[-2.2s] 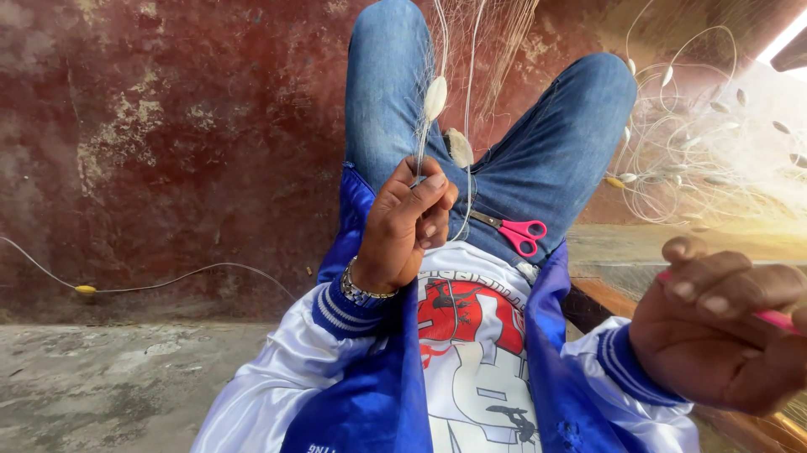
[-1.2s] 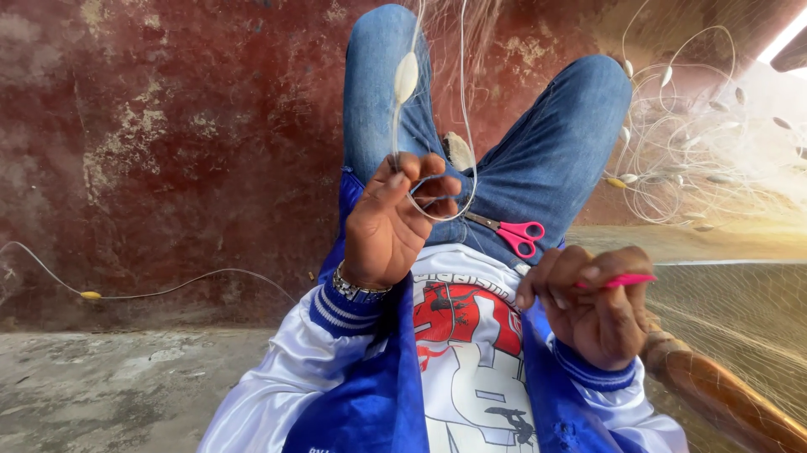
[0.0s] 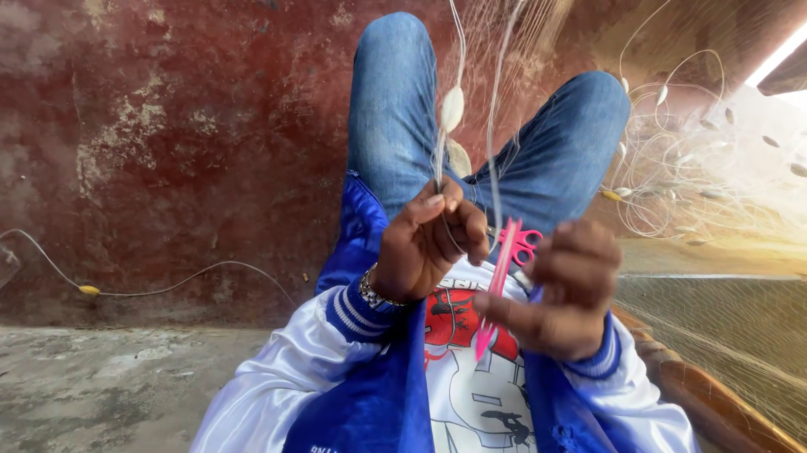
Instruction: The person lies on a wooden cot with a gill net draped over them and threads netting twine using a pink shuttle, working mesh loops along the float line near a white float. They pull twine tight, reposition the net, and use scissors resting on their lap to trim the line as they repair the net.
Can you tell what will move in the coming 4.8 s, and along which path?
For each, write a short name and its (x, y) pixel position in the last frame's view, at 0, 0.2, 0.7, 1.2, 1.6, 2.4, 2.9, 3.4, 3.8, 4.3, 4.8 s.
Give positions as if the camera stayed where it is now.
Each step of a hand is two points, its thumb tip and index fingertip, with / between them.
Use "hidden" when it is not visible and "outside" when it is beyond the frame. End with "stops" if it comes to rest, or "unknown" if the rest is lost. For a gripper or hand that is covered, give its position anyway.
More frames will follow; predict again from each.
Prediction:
pink netting shuttle: (497, 287) (461, 331) (507, 242) (597, 369) (504, 337) (609, 383) (491, 206) (660, 311) (650, 373) (610, 300) (518, 238)
gill net with white float line: (451, 111) (445, 101) (449, 100) (449, 101) (452, 104) (449, 103) (451, 112) (459, 111) (472, 110) (461, 94) (392, 71)
left hand: (440, 198)/(449, 207) (437, 190)/(443, 204) (441, 195)/(448, 201) (444, 203)/(446, 207) (451, 202)/(448, 213) (465, 204)/(458, 213) (459, 196)/(458, 203) (468, 196)/(459, 201) (468, 201)/(475, 186) (449, 188)/(461, 177) (389, 180)/(396, 182)
right hand: (495, 311)/(481, 306) (481, 325)/(458, 310) (512, 248)/(511, 223) (604, 384)/(602, 390) (516, 329)/(492, 317) (603, 372)/(589, 370) (504, 208)/(496, 193) (688, 351)/(676, 305) (661, 381)/(636, 357) (620, 305)/(594, 296) (532, 240)/(511, 228)

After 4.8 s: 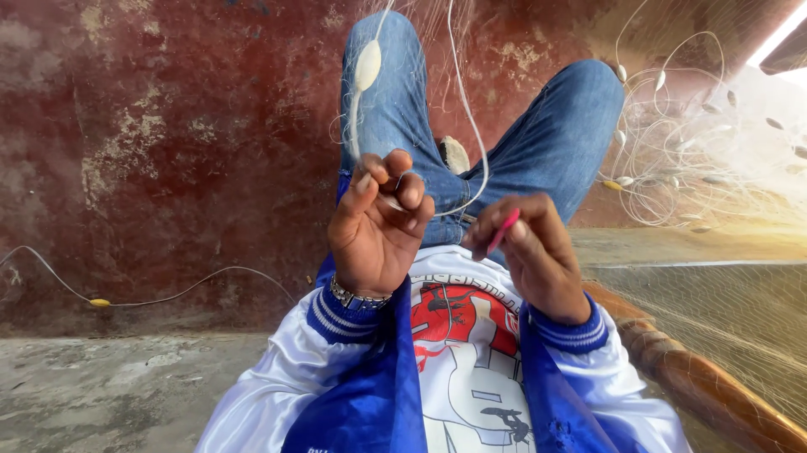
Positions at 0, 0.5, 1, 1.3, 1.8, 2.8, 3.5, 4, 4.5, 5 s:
pink netting shuttle: (503, 230) (470, 158) (498, 239) (484, 288) (489, 206) (584, 305) (525, 313) (572, 330) (500, 196) (490, 201)
gill net with white float line: (368, 68) (393, 86) (417, 63) (420, 52) (417, 55) (447, 64) (469, 65) (474, 68) (458, 76) (464, 78)
left hand: (371, 177)/(379, 178) (408, 202)/(414, 198) (432, 205)/(435, 202) (432, 200)/(439, 201) (427, 192)/(432, 190) (438, 201)/(445, 205) (495, 223)/(474, 179) (482, 207)/(471, 193) (460, 188)/(461, 198) (464, 189)/(466, 198)
right hand: (516, 231)/(496, 220) (476, 166)/(485, 132) (496, 271)/(481, 249) (485, 303)/(471, 320) (500, 213)/(491, 211) (588, 316)/(570, 306) (510, 339)/(494, 329) (564, 320)/(546, 300) (504, 196)/(492, 181) (512, 199)/(512, 177)

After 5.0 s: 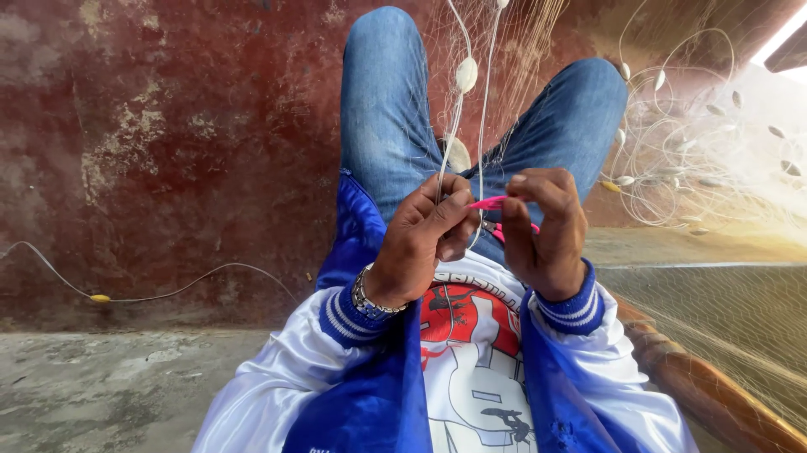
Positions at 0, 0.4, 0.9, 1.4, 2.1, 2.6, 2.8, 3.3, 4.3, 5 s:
pink netting shuttle: (492, 203) (502, 195) (543, 235) (584, 265) (537, 303) (598, 280) (608, 268) (585, 310) (453, 204) (447, 237)
gill net with white float line: (467, 76) (461, 74) (473, 74) (468, 63) (483, 63) (469, 56) (473, 45) (441, 73) (413, 64) (386, 60)
left hand: (465, 189)/(468, 199) (463, 191)/(466, 198) (479, 189)/(484, 196) (466, 188)/(473, 191) (459, 190)/(466, 196) (459, 186)/(465, 182) (464, 185)/(472, 180) (421, 201)/(433, 210) (403, 203)/(406, 210) (374, 190)/(381, 200)
right hand: (515, 200)/(515, 178) (521, 187)/(528, 170) (561, 252)/(542, 234) (589, 275)/(578, 258) (534, 315)/(535, 265) (573, 280)/(564, 261) (586, 271)/(586, 241) (573, 324)/(544, 299) (439, 214)/(428, 199) (460, 237)/(450, 210)

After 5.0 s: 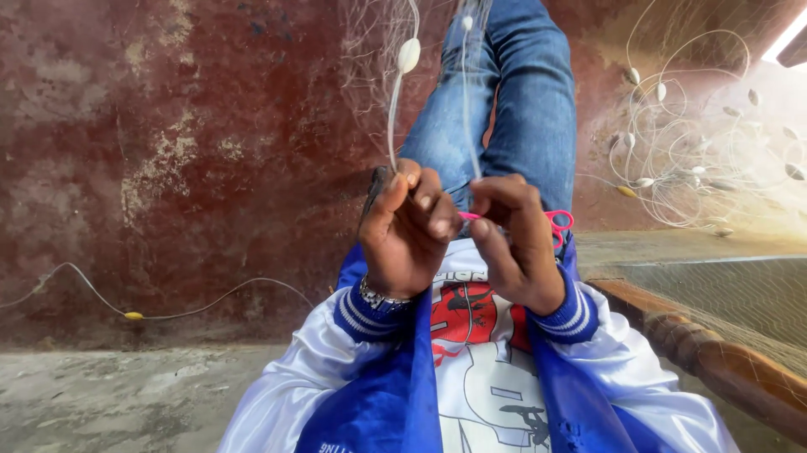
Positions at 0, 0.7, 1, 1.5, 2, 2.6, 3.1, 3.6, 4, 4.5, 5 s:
pink netting shuttle: (470, 216) (615, 355) (500, 319) (615, 388) (475, 179) (755, 236) (543, 228) (489, 139) (586, 173) (585, 204) (559, 218)
gill net with white float line: (409, 57) (417, 59) (437, 68) (461, 59) (432, 71) (423, 69) (418, 65) (449, 69) (434, 51) (448, 29) (460, 37)
left hand: (400, 177)/(407, 186) (413, 180)/(414, 192) (430, 181)/(431, 193) (471, 190)/(456, 188) (437, 177)/(436, 177) (418, 168)/(417, 173) (414, 163)/(411, 170) (444, 174)/(445, 174) (431, 152)/(438, 135) (427, 138)/(435, 136) (420, 182)/(429, 141)
right hand: (483, 215)/(472, 191) (614, 350)/(580, 339) (508, 322)/(482, 314) (585, 402)/(553, 361) (480, 183)/(478, 163) (765, 266)/(734, 245) (548, 240)/(526, 231) (495, 129)/(456, 139) (583, 174)/(572, 172) (568, 206)/(557, 207) (524, 231)/(510, 220)

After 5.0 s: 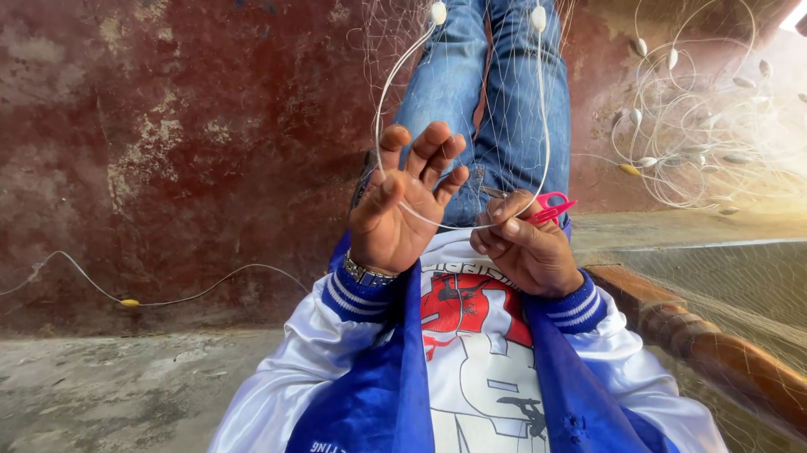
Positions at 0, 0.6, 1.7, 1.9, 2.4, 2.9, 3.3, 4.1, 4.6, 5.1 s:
pink netting shuttle: (547, 214) (546, 214) (554, 217) (551, 210) (586, 202) (579, 205) stops
gill net with white float line: (436, 16) (428, 14) (448, 22) (454, 17) (462, 23) (447, 24) (450, 22) (456, 22) stops
left hand: (393, 181)/(404, 135) (449, 170)/(414, 146) (458, 187)/(434, 147) (466, 186)/(451, 157) (446, 190)/(430, 165) (437, 198)/(423, 156) (453, 180)/(433, 149) (479, 173)/(446, 142) (492, 181)/(454, 148) (481, 180)/(449, 149)
right hand: (510, 227)/(496, 216) (504, 225)/(496, 215) (513, 228)/(510, 219) (509, 223)/(507, 213) (574, 205)/(569, 196) (561, 205)/(557, 196) (560, 208)/(557, 198) stops

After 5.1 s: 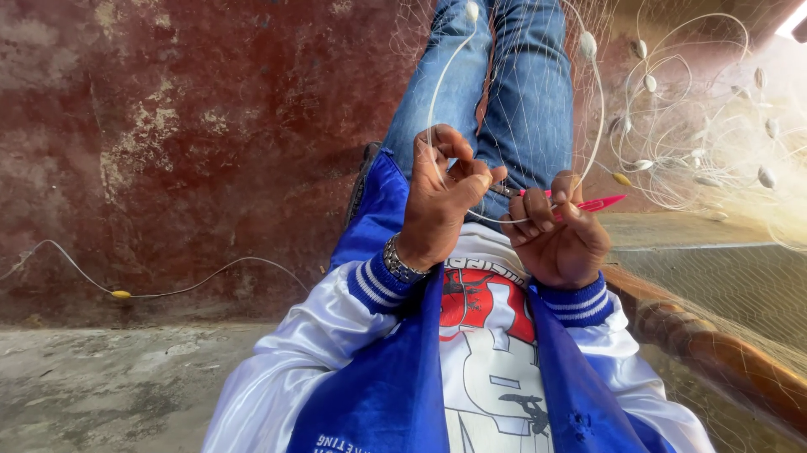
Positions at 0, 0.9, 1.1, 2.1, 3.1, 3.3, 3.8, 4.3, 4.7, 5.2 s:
pink netting shuttle: (588, 205) (586, 201) (565, 185) (452, 169) (488, 244) (476, 192) (479, 199) (552, 285) (574, 328) (745, 316)
gill net with white float line: (472, 15) (458, 11) (447, 7) (414, 10) (414, 14) (421, 11) (432, 9) (440, 14) (432, 17) (438, 22)
left hand: (489, 175)/(458, 143) (439, 143)/(447, 143) (413, 138)/(428, 146) (421, 160)/(434, 173) (388, 146)/(405, 153) (392, 151)/(409, 156) (408, 153)/(423, 158) (409, 159)/(421, 166) (401, 158)/(413, 167) (419, 175)/(419, 192)
right hand: (567, 209)/(566, 202) (566, 200)/(562, 191) (579, 178)/(550, 154) (468, 170)/(456, 135) (479, 272)/(476, 267) (490, 194)/(487, 183) (478, 208)/(475, 184) (547, 333)/(528, 320) (576, 344)/(550, 326) (716, 307)/(712, 305)

